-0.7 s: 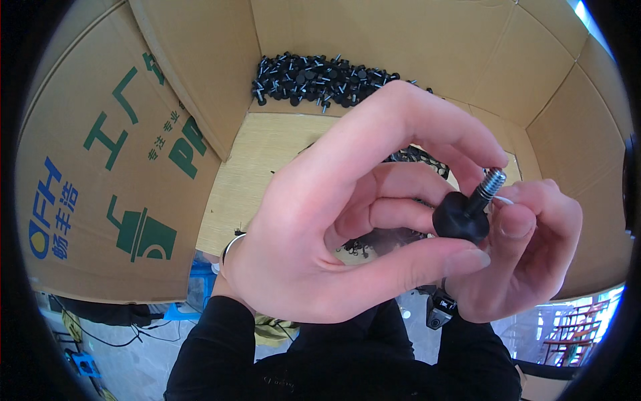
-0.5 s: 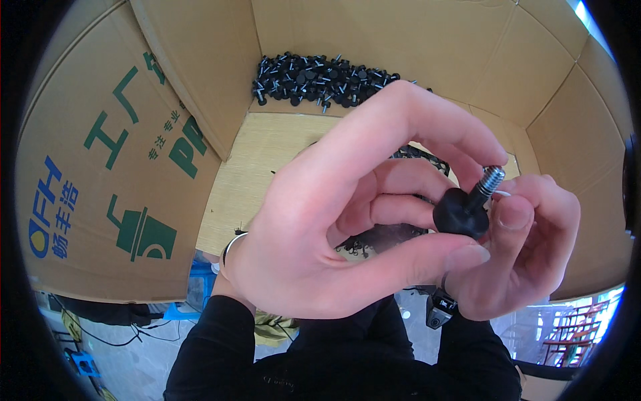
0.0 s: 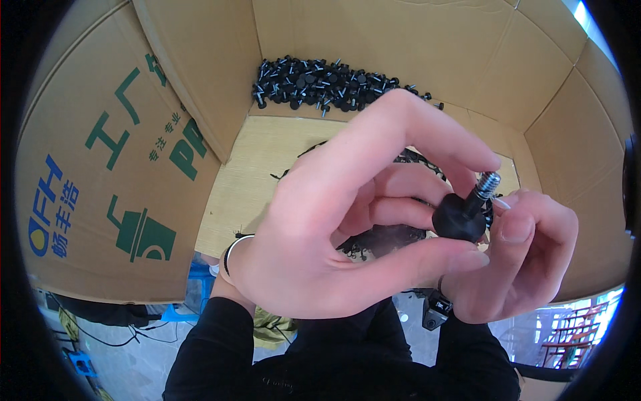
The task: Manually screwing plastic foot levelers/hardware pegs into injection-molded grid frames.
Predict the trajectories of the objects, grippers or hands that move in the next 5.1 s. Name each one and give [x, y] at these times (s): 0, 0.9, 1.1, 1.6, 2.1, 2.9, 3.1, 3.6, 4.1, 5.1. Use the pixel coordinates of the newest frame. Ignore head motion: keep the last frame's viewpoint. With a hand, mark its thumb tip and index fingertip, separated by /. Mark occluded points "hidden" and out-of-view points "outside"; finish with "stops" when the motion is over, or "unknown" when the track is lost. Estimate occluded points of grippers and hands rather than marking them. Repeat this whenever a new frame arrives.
black rubber leveling foot with threaded bolt: [464, 211] [455, 172] [453, 164] [453, 165] [363, 66] [432, 132] [444, 132] [348, 48] [439, 148] [468, 146]
small white trimming blade: [501, 203] [516, 213] [534, 201] [559, 213] [537, 195] [496, 168] [516, 168] [594, 207] [492, 172] hidden
thin black rubber strand with curled end: hidden hidden hidden hidden hidden hidden hidden hidden [475, 150] [490, 106]
left hand: [452, 281]/[473, 149] [421, 211]/[468, 156] [431, 195]/[452, 125] [441, 188]/[443, 127] [364, 83]/[382, 53] [417, 158]/[434, 87] [425, 162]/[434, 96] [372, 39]/[359, 16] [423, 184]/[428, 117] [443, 157]/[452, 109]
right hand: [514, 222]/[506, 213] [488, 189]/[488, 170] [504, 167]/[489, 172] [538, 167]/[524, 157] [602, 197]/[601, 167] [461, 136]/[459, 143] [489, 127]/[483, 133] [581, 168]/[579, 150] [470, 147]/[468, 115] [508, 114]/[483, 107]

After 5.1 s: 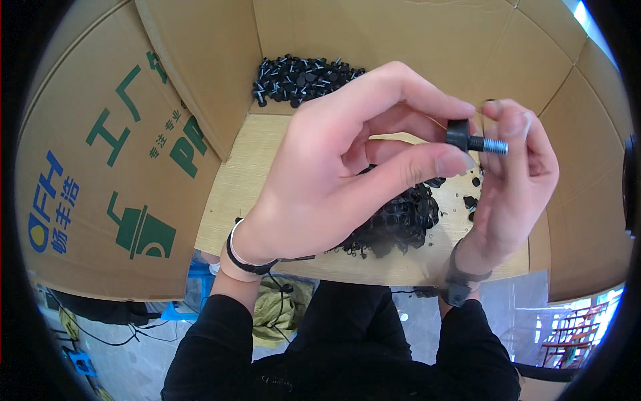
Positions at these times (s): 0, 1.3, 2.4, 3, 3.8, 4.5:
black rubber leveling foot with threaded bolt: [469, 139] [446, 106] [408, 69] [379, 43] [450, 107] [337, 65]
small white trimming blade: hidden [518, 117] [605, 152] [610, 172] [505, 125] [397, 155]
thin black rubber strand with curled end: [491, 101] [490, 105] [520, 95] [518, 83] hidden hidden
left hand: [444, 149]/[453, 103] [428, 131]/[454, 86] [405, 90]/[396, 55] [378, 60]/[374, 39] [440, 127]/[430, 82] [339, 76]/[329, 74]
right hand: [508, 108]/[483, 103] [486, 107]/[482, 100] [595, 140]/[585, 138] [603, 149]/[596, 150] [466, 121]/[463, 117] [396, 160]/[401, 153]

